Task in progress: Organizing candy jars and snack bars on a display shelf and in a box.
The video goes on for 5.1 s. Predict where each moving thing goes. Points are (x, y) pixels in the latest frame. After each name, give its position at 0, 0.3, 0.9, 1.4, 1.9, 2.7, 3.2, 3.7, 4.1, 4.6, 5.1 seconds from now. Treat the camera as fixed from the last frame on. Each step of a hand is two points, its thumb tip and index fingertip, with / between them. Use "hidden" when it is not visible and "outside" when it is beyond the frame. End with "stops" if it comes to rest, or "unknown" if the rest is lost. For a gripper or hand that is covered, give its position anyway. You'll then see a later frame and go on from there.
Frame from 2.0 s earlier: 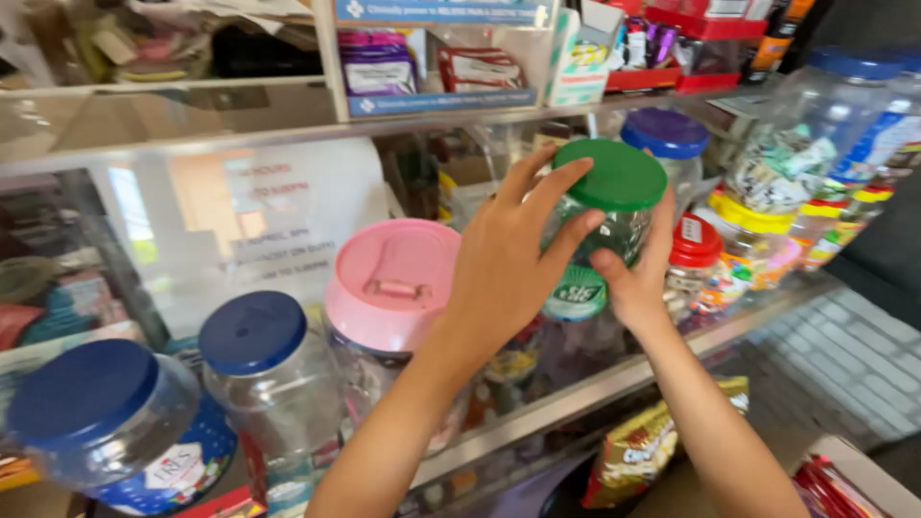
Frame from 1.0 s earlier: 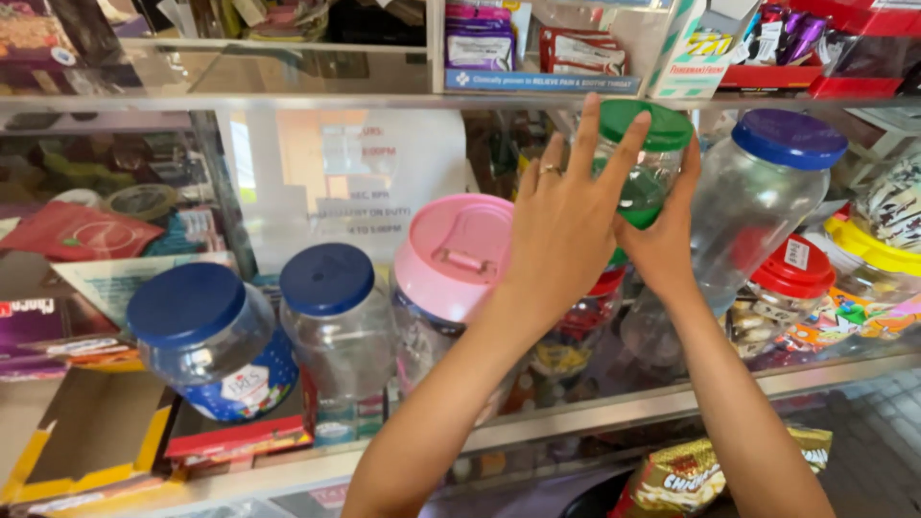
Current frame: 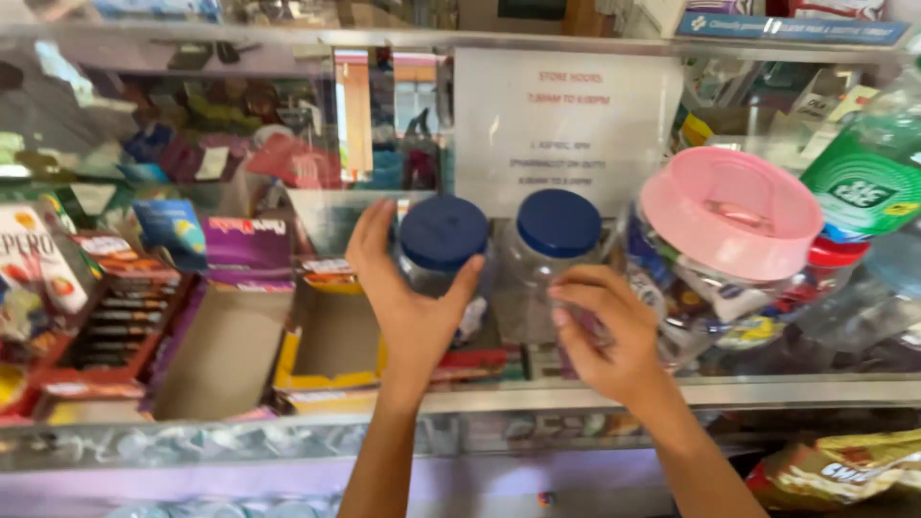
clear plastic jar with blue label: (439, 281) (450, 296) (535, 333) outside outside outside outside outside outside outside outside
blue jar lid: (443, 232) (454, 251) (615, 346) outside outside outside outside outside outside outside outside
left hand: (469, 252)/(394, 206) (472, 313)/(407, 222) (573, 421)/(483, 322) outside outside outside outside outside outside outside outside
right hand: (563, 308)/(561, 291) (466, 310)/(484, 257) (547, 421)/(683, 324) outside outside outside outside outside outside outside outside

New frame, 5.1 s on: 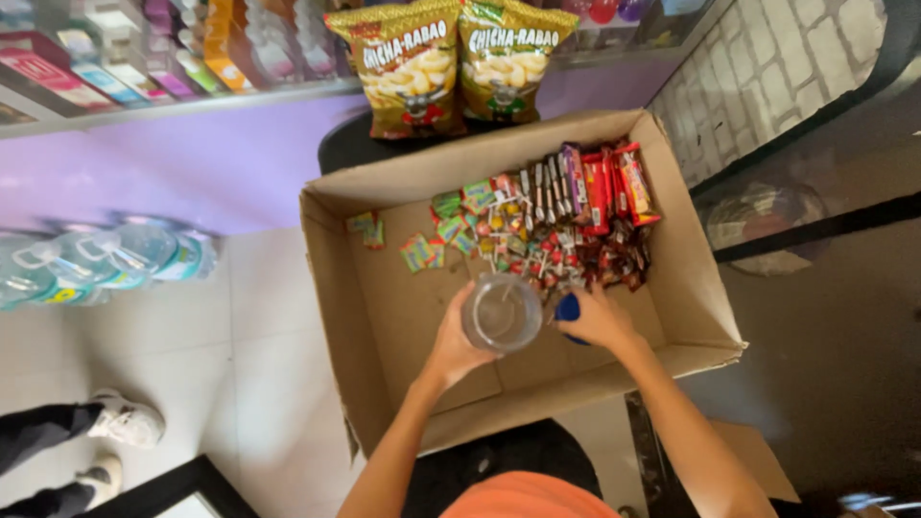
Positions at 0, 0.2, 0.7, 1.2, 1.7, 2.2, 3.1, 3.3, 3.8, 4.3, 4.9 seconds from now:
clear plastic jar with blue label: (498, 317) (495, 312) (491, 325) (527, 334) (524, 335) (489, 324) stops
blue jar lid: (568, 312) (571, 334) (555, 307) (571, 312) stops
bunch of red lollipops: hidden hidden hidden hidden hidden (563, 270) (591, 290) (598, 293) (525, 296) (500, 320) hidden
left hand: (503, 360)/(472, 285) (499, 354)/(461, 280) (517, 369)/(452, 287) (546, 369)/(509, 293) (542, 367)/(509, 296) (511, 356)/(471, 288) (516, 352)/(483, 285) stops
right hand: (553, 326)/(568, 287) (567, 356)/(576, 314) (551, 346)/(567, 289) (561, 346)/(578, 302) (569, 297)/(585, 276) (544, 292)/(557, 253) (583, 297)/(585, 287) (585, 299)/(590, 291) (516, 308)/(517, 288) (498, 325)/(494, 314) (562, 251)/(561, 238)

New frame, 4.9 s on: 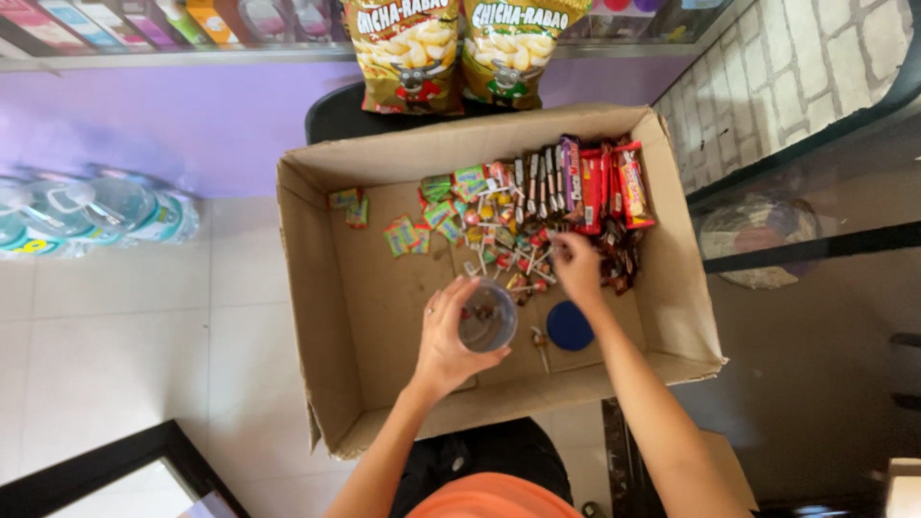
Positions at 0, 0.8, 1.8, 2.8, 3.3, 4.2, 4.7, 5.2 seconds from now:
bunch of red and brown lollipops: (540, 263) (549, 272) (512, 314) (500, 316) hidden hidden hidden hidden
bunch of red and teal lollipops: hidden hidden hidden (540, 252) (544, 252) (547, 248) (554, 261) (503, 307)
right hand: (555, 248)/(555, 234) (538, 283)/(541, 270) (502, 336)/(501, 307) (484, 319)/(483, 289) (542, 253)/(549, 238) (546, 277)/(534, 248) (534, 282)/(549, 256) (485, 348)/(500, 307)

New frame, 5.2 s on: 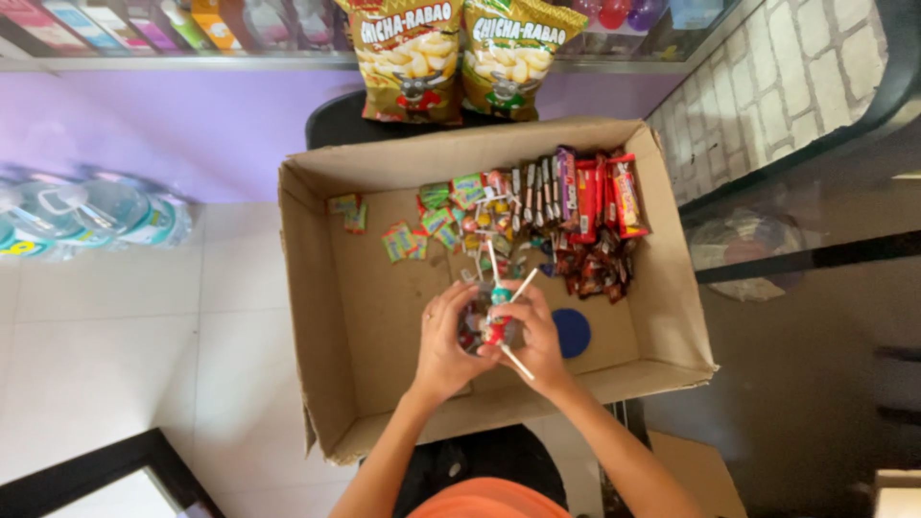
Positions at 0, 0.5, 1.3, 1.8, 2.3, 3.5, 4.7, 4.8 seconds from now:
clear plastic jar with blue label: (481, 324) (481, 321) (484, 318) (482, 317) (482, 318) (481, 315) (417, 280) (418, 282)
small bunch of mixed lollipops: hidden hidden hidden (537, 251) (523, 259) (497, 312) hidden hidden
left hand: (496, 347)/(472, 290) (493, 347)/(473, 289) (504, 350)/(473, 286) (502, 348)/(471, 285) (502, 350)/(475, 286) (501, 344)/(468, 277) (441, 304)/(389, 251) (442, 304)/(389, 251)
right hand: (481, 353)/(496, 313) (483, 324)/(506, 323) (540, 271)/(540, 259) (535, 254)/(543, 246) (514, 279)/(529, 243) (493, 327)/(491, 297) (504, 275)/(503, 249) (507, 274)/(499, 243)

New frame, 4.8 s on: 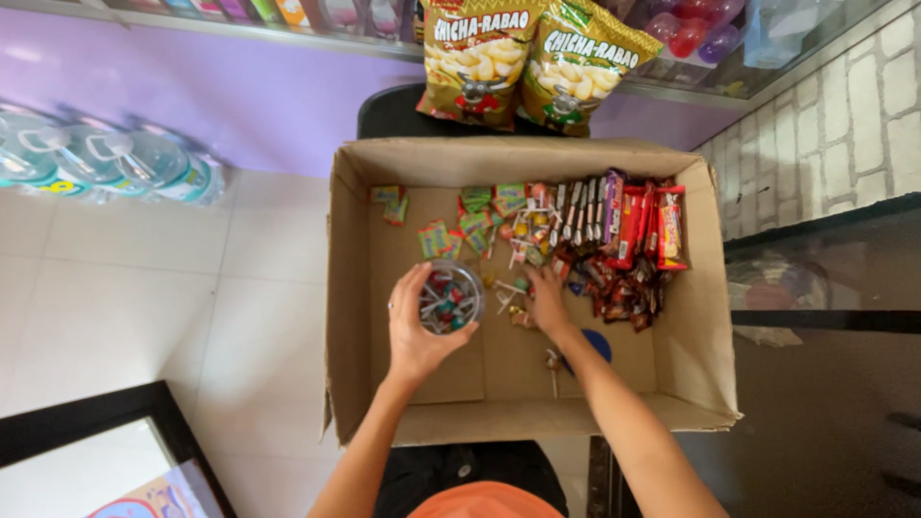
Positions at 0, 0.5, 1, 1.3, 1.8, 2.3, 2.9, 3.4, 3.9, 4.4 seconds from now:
clear plastic jar with blue label: (449, 299) (450, 300) (487, 323) (526, 341) (541, 351) (534, 357) (528, 356) (529, 359) (522, 347) (508, 353)
blue jar lid: (594, 347) (594, 347) (594, 347) (594, 347) (594, 347) (594, 347) (594, 347) (594, 347) (589, 347) (568, 400)
bunch of green and red lollipops: (517, 291) (523, 270) (563, 284) (556, 325) (560, 365) hidden hidden hidden hidden hidden
brown lollipop: (553, 366) (553, 366) (553, 366) (551, 371) (549, 377) (547, 381) (585, 300) hidden hidden hidden
left hand: (469, 323)/(426, 265) (470, 322)/(431, 268) (499, 356)/(470, 279) (541, 378)/(516, 289) (553, 389)/(530, 299) (543, 394)/(526, 310) (539, 395)/(520, 313) (534, 399)/(518, 313) (532, 381)/(511, 308) (528, 392)/(485, 294)
right hand: (526, 296)/(523, 264) (519, 275)/(534, 264) (561, 284)/(572, 262) (555, 336)/(559, 310) (588, 328)/(578, 322) (547, 374)/(543, 363) (580, 324)/(581, 308) (561, 323)/(565, 307) (562, 355)/(583, 310) (535, 396)/(492, 326)

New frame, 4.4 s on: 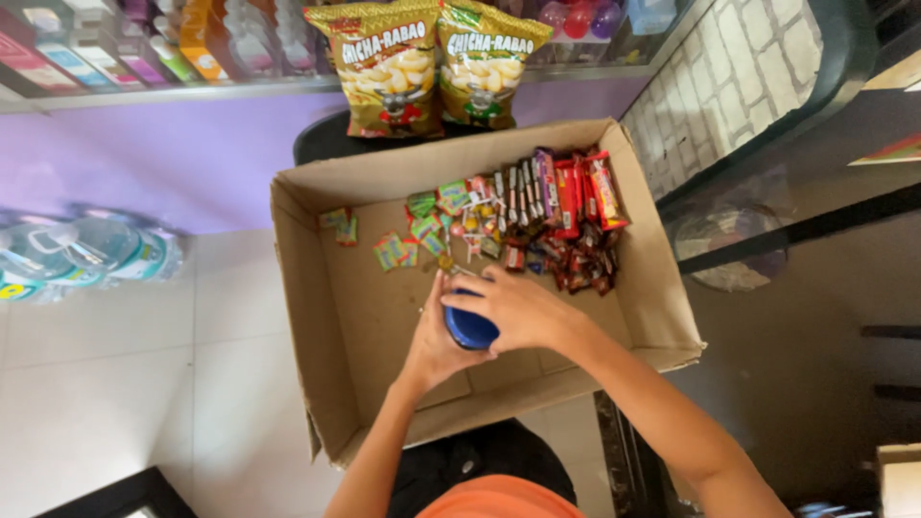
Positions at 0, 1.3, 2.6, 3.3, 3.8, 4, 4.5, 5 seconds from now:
blue jar lid: (471, 318) (463, 312) (469, 313) (467, 303) (477, 298) (477, 301) (477, 309) (480, 311)
left hand: (494, 355)/(434, 271) (495, 346)/(436, 268) (492, 354)/(446, 272) (498, 342)/(453, 275) stops
right hand: (496, 355)/(441, 297) (498, 353)/(439, 310) (493, 355)/(443, 313) (489, 345)/(459, 281) (469, 341)/(471, 267) (480, 341)/(476, 268) (489, 319)/(459, 327) (489, 349)/(459, 286)

